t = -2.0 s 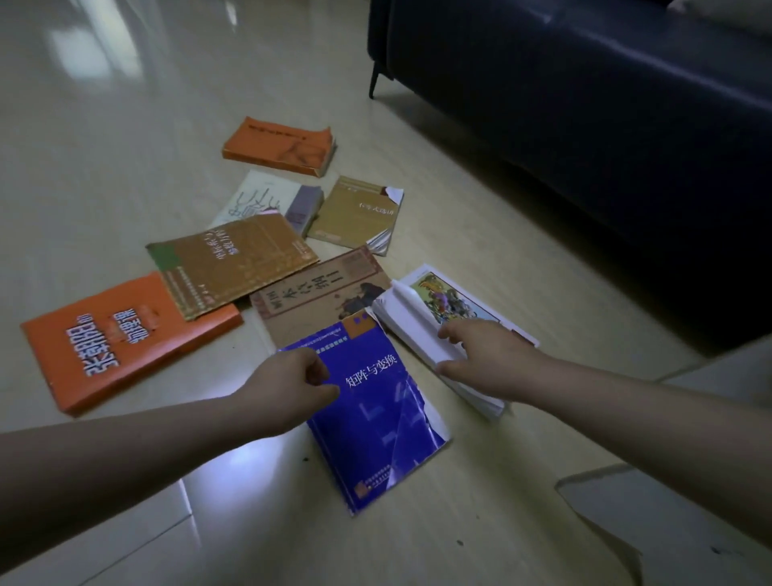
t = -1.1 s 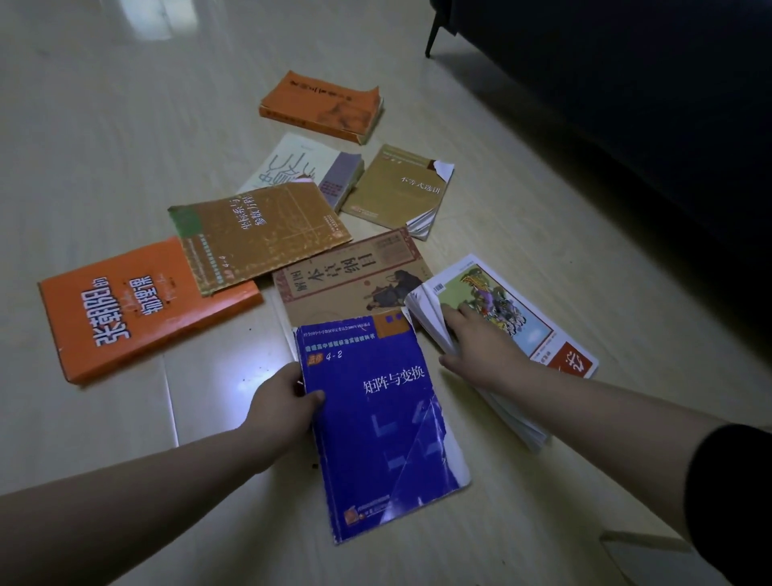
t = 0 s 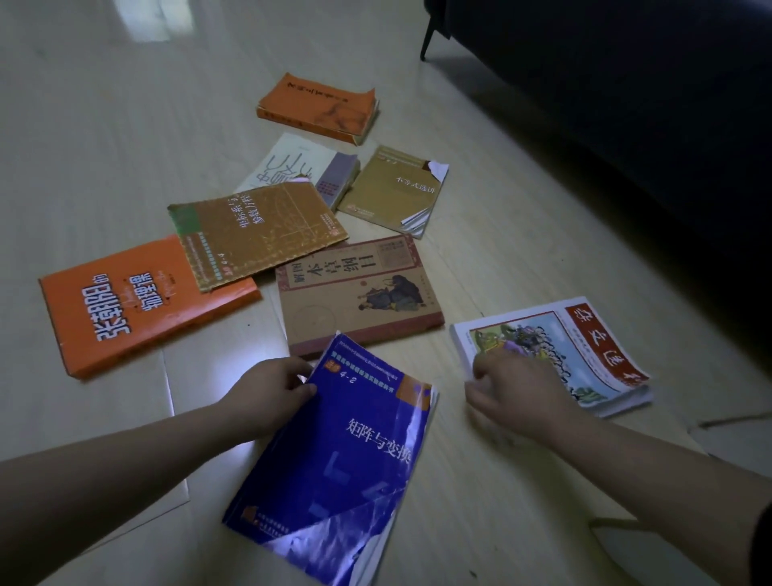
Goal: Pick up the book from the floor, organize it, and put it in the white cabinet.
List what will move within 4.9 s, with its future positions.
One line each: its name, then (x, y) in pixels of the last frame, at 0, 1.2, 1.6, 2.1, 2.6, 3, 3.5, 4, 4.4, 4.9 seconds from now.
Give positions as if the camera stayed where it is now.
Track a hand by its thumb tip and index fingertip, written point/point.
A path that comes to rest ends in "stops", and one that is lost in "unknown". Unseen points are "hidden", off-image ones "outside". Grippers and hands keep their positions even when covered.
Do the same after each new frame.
blue math textbook: (340, 459) (346, 485) (346, 485) (346, 485) (346, 485) (346, 485) (346, 485) (346, 485) (346, 485) (300, 406)
brown math textbook with green corner: (257, 232) (264, 220) (262, 220) (285, 294) (291, 421) (292, 406) (296, 382) (301, 497) (310, 373) (313, 364)
mustard math textbook with torn corners: (394, 190) (389, 183) (419, 194) (425, 234) (412, 352) (411, 356) (415, 356) (388, 416) (341, 469) (340, 467)
left hand: (315, 380)/(319, 370) (287, 254)/(276, 240) (276, 255)/(275, 255) (284, 331)/(299, 321) (281, 454)/(258, 471) (266, 439)/(257, 474) (255, 388)/(245, 378) (301, 392)/(315, 388) (302, 385)/(316, 372) (308, 412)/(320, 397)
right hand: (462, 378)/(475, 374) (396, 224)/(409, 230) (441, 225)/(441, 236) (460, 217)/(460, 232) (423, 370)/(431, 383) (412, 366)/(439, 319) (449, 350)/(487, 328) (443, 374)/(444, 380) (412, 438)/(419, 465) (405, 434)/(420, 444)

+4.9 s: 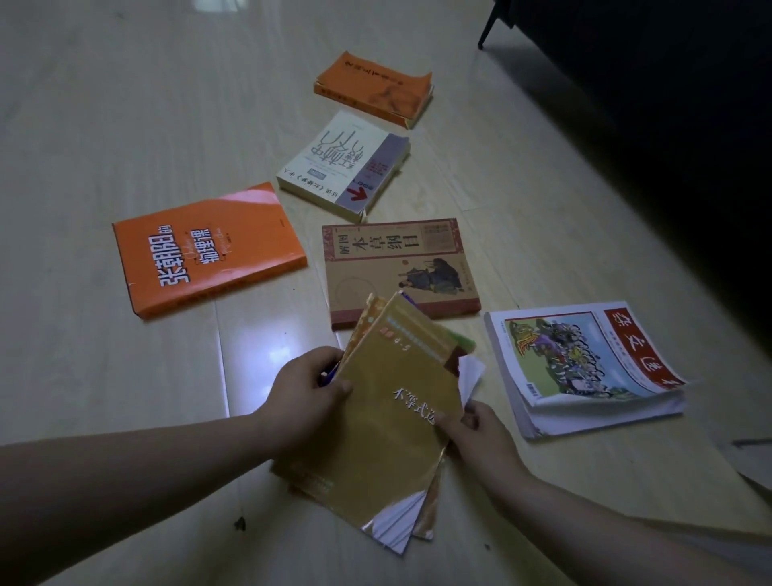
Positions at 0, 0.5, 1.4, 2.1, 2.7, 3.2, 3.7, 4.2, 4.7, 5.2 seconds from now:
blue math textbook: (328, 375) (399, 190) hidden hidden hidden hidden hidden hidden hidden hidden
white illustrated magazine with red title: (583, 365) (583, 365) (583, 365) (583, 365) (675, 302) (668, 307) (628, 286) (624, 287) (574, 299) (613, 229)
brown math textbook with green corner: (359, 326) (346, 243) hidden hidden hidden hidden hidden hidden hidden hidden
mustard math textbook with torn corners: (380, 420) (438, 293) (479, 330) (601, 341) (588, 356) (587, 361) (571, 366) (573, 366) (585, 372) (606, 318)
left hand: (347, 373)/(359, 361) (362, 300)/(361, 288) (425, 309)/(425, 299) (513, 313)/(515, 320) (491, 313)/(502, 311) (513, 320)/(504, 323) (523, 340)/(505, 353) (531, 330)/(519, 347) (561, 360)/(547, 357) (574, 312)/(568, 316)
right hand: (434, 407)/(447, 419) (488, 314)/(486, 303) (525, 341)/(518, 334) (621, 382)/(626, 394) (569, 399)/(592, 401) (573, 407)/(612, 435) (583, 414)/(615, 416) (591, 411)/(607, 412) (584, 410)/(599, 417) (639, 329)/(591, 363)

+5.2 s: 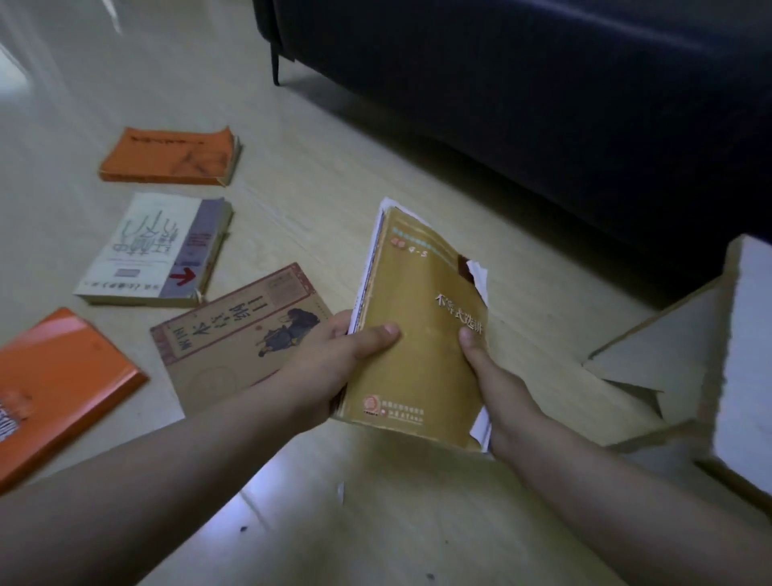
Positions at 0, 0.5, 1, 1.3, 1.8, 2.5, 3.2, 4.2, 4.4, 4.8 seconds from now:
white illustrated magazine with red title: (372, 260) (708, 102) outside outside outside outside outside stops
mustard math textbook with torn corners: (420, 329) (607, 253) outside outside outside outside outside stops
left hand: (396, 332)/(400, 332) (663, 246)/(636, 253) outside outside outside outside outside outside outside outside
right hand: (454, 322)/(449, 355) outside outside outside outside outside outside outside outside outside

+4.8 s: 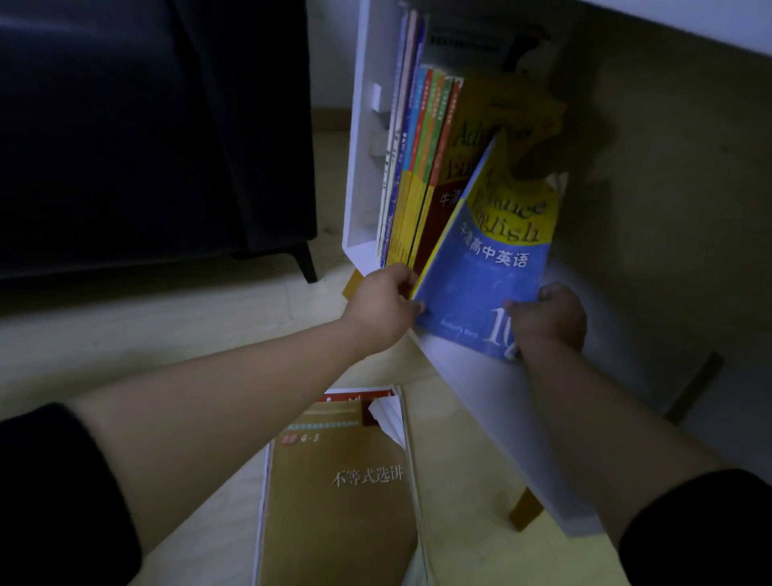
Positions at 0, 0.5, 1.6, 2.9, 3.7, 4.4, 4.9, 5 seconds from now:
white illustrated magazine with red title: (356, 394) (356, 394) (356, 394) (356, 394) (356, 394) (336, 398) (337, 379) (342, 360)
mustard math textbook with torn corners: (341, 507) (341, 507) (341, 507) (341, 507) (341, 507) (346, 507) (339, 503) (331, 482)
blue and yellow English textbook: (492, 254) (493, 193) (484, 193) (481, 181) stops
left hand: (419, 302)/(410, 295) (414, 294)/(409, 302) (415, 270)/(383, 243) (420, 265)/(391, 241) (354, 345)/(322, 319) (300, 476)/(275, 484) (297, 493)/(290, 459) (292, 476)/(283, 440)
right hand: (507, 299)/(526, 301) (510, 237)/(525, 240) (483, 254)/(507, 265) (453, 218)/(468, 228) (426, 334)/(436, 320) (359, 493)/(385, 485) (367, 485)/(369, 490) (366, 470)/(364, 477)

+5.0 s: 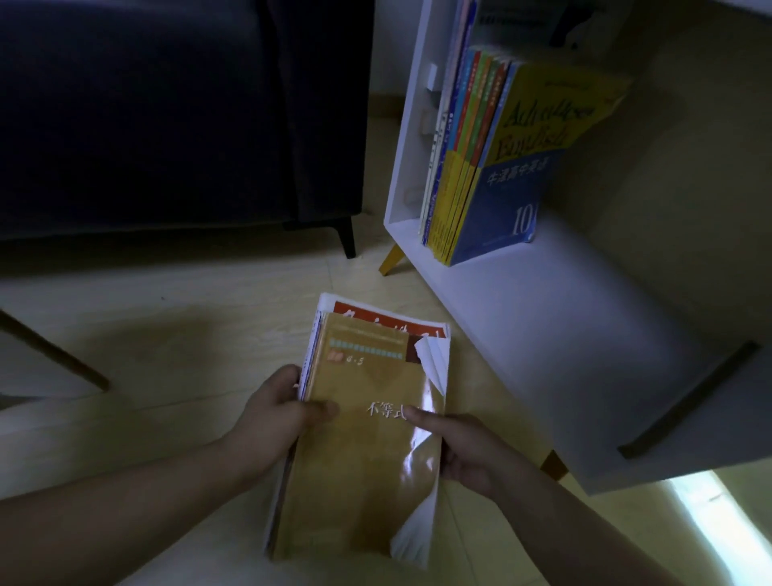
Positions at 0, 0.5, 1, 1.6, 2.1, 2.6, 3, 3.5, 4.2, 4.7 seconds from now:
white illustrated magazine with red title: (386, 319) (422, 199) (576, 95) (569, 86) (564, 85) (569, 83) (567, 84) (573, 83) hidden hidden
mustard math textbook with torn corners: (364, 435) (426, 329) (546, 226) (540, 190) (535, 191) (540, 182) (539, 183) (540, 182) (540, 182) hidden
left hand: (339, 412)/(330, 385) (380, 308)/(368, 283) (518, 220)/(498, 188) (509, 192)/(492, 188) (498, 191)/(467, 205) (511, 186)/(478, 201) (504, 195)/(470, 210) (456, 237)/(442, 240) outside unknown
right hand: (402, 418)/(399, 426) (458, 302)/(465, 311) (576, 197)/(592, 223) (563, 175)/(580, 182) (519, 251)/(538, 261) (514, 237)/(516, 243) (508, 233)/(516, 239) (510, 253)/(516, 253) outside unknown

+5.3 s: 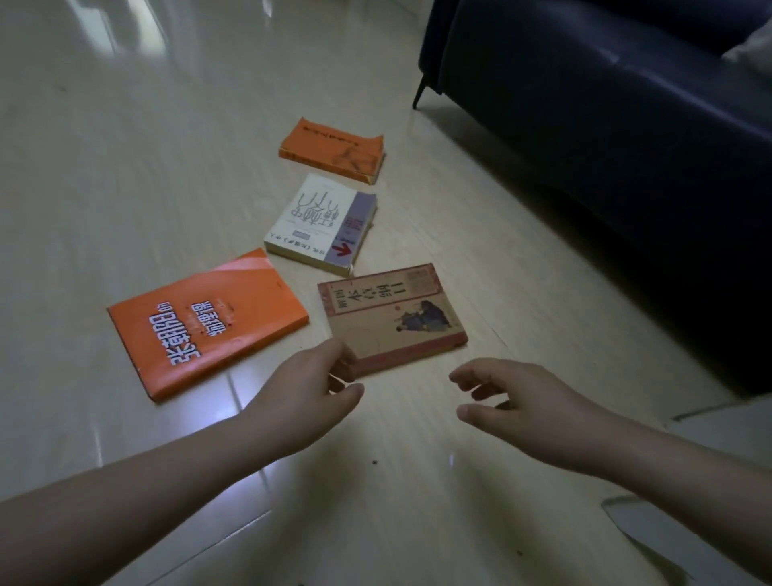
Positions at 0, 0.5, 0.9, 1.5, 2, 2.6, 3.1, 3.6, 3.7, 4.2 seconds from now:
large orange physics book: (207, 321) (207, 321) (211, 321) (272, 366) (273, 369) (283, 346) (299, 338) (314, 352) (315, 352) (331, 420)
tan book with maroon spine and robed figure: (391, 318) (391, 318) (393, 319) (425, 352) (422, 358) (431, 409) (457, 395) (485, 410) (489, 403) (397, 382)
left hand: (362, 382)/(359, 365) (310, 355)/(294, 312) (313, 362)/(279, 312) (327, 455)/(322, 420) (284, 412)/(266, 421) (301, 379)/(247, 367) (300, 378)/(265, 345) (298, 394)/(274, 351) (298, 395)/(275, 350) (343, 436)/(339, 401)
right hand: (453, 401)/(442, 370) (389, 360)/(390, 322) (401, 377)/(402, 326) (424, 407)/(432, 375) (419, 364)/(433, 310) (426, 397)/(456, 364) (459, 362)/(468, 363) (503, 357)/(503, 374) (513, 353)/(508, 370) (439, 339)/(431, 358)

